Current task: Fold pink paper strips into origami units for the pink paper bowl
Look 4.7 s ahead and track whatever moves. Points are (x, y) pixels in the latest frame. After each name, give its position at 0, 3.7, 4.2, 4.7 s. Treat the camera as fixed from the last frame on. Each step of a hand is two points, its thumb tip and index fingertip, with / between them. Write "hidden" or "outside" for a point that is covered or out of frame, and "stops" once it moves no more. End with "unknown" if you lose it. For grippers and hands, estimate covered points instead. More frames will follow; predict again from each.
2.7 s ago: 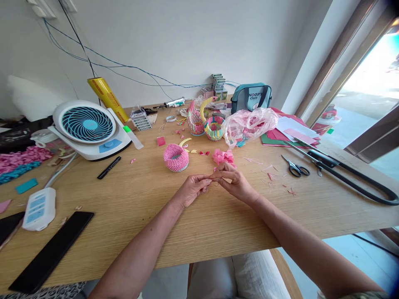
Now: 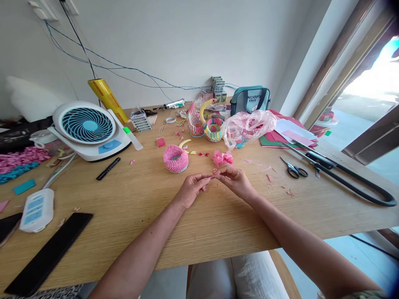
small folded pink paper unit: (214, 174) (196, 177) (196, 177) hidden
right hand: (216, 176)/(215, 176) (225, 186)/(220, 184) (232, 166)/(234, 168) (227, 167)/(227, 167)

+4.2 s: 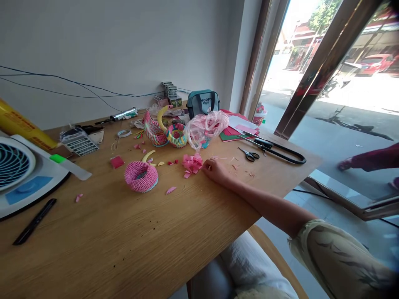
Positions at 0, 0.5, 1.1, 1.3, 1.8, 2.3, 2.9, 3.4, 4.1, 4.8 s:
black-handled scissors: (249, 154) (249, 154) (249, 154) (249, 154) (249, 154) (249, 154) (248, 154) (204, 169) (187, 199) (186, 202)
pink paper strip: hidden (192, 173) (188, 187) (193, 183) (194, 193) (196, 186) (187, 191) (180, 188) (176, 191) (176, 192)
right hand: (203, 168)/(204, 169) (198, 171)/(197, 171) (189, 178)/(188, 175) (190, 182)/(191, 183) (190, 183)/(193, 185) (195, 183)/(194, 186) (250, 157)/(254, 158) (207, 175)/(204, 177) (191, 203)/(192, 207) (191, 205)/(193, 209)

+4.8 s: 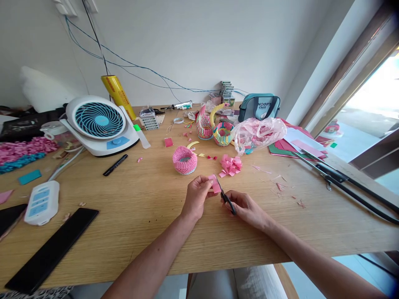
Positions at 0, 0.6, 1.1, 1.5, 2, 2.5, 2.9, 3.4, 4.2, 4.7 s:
black-handled scissors: (224, 197) (225, 197) (225, 197) (230, 191) (235, 188) (274, 177) (285, 177) stops
left hand: (215, 180)/(211, 185) (216, 182)/(211, 186) (216, 182)/(212, 185) (214, 178)/(210, 181) (214, 180)/(208, 180) (212, 179)/(209, 178) (217, 184)/(217, 182) (219, 184)/(220, 185) (221, 184)/(220, 187) (222, 187)/(222, 187)
right hand: (226, 202)/(224, 207) (226, 202)/(225, 207) (226, 202)/(226, 208) (228, 195)/(229, 200) (234, 192)/(234, 193) (276, 181)/(277, 181) (261, 177)/(255, 170) (222, 184)/(223, 186) (228, 190)/(223, 189) (226, 184)/(226, 185)

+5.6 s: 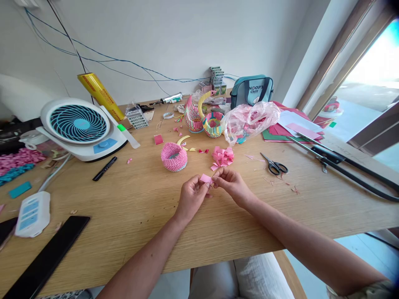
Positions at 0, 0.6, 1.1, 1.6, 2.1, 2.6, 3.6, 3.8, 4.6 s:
left hand: (211, 183)/(212, 185) (211, 183)/(210, 185) (209, 181)/(207, 186) (210, 182)/(208, 185) (207, 180)/(207, 184) (204, 179)/(205, 182) (203, 178)/(203, 182) (206, 181)/(206, 184) (208, 181)/(206, 186)
right hand: (213, 178)/(216, 180) (212, 179)/(214, 174) (210, 182)/(213, 174) (211, 179)/(214, 181) (211, 180)/(213, 177) (213, 188)/(204, 187) (212, 186)/(209, 186) (209, 184)/(208, 186) (211, 182)/(212, 188)

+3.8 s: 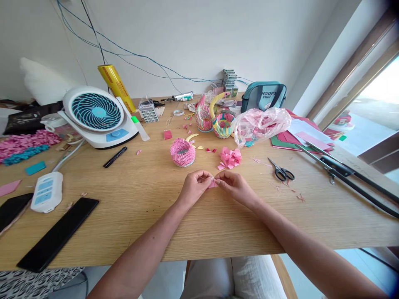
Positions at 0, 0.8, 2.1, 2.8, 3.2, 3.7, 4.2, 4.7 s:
pink paper strip: (213, 183) (215, 184) (215, 178) (214, 179) (217, 177) stops

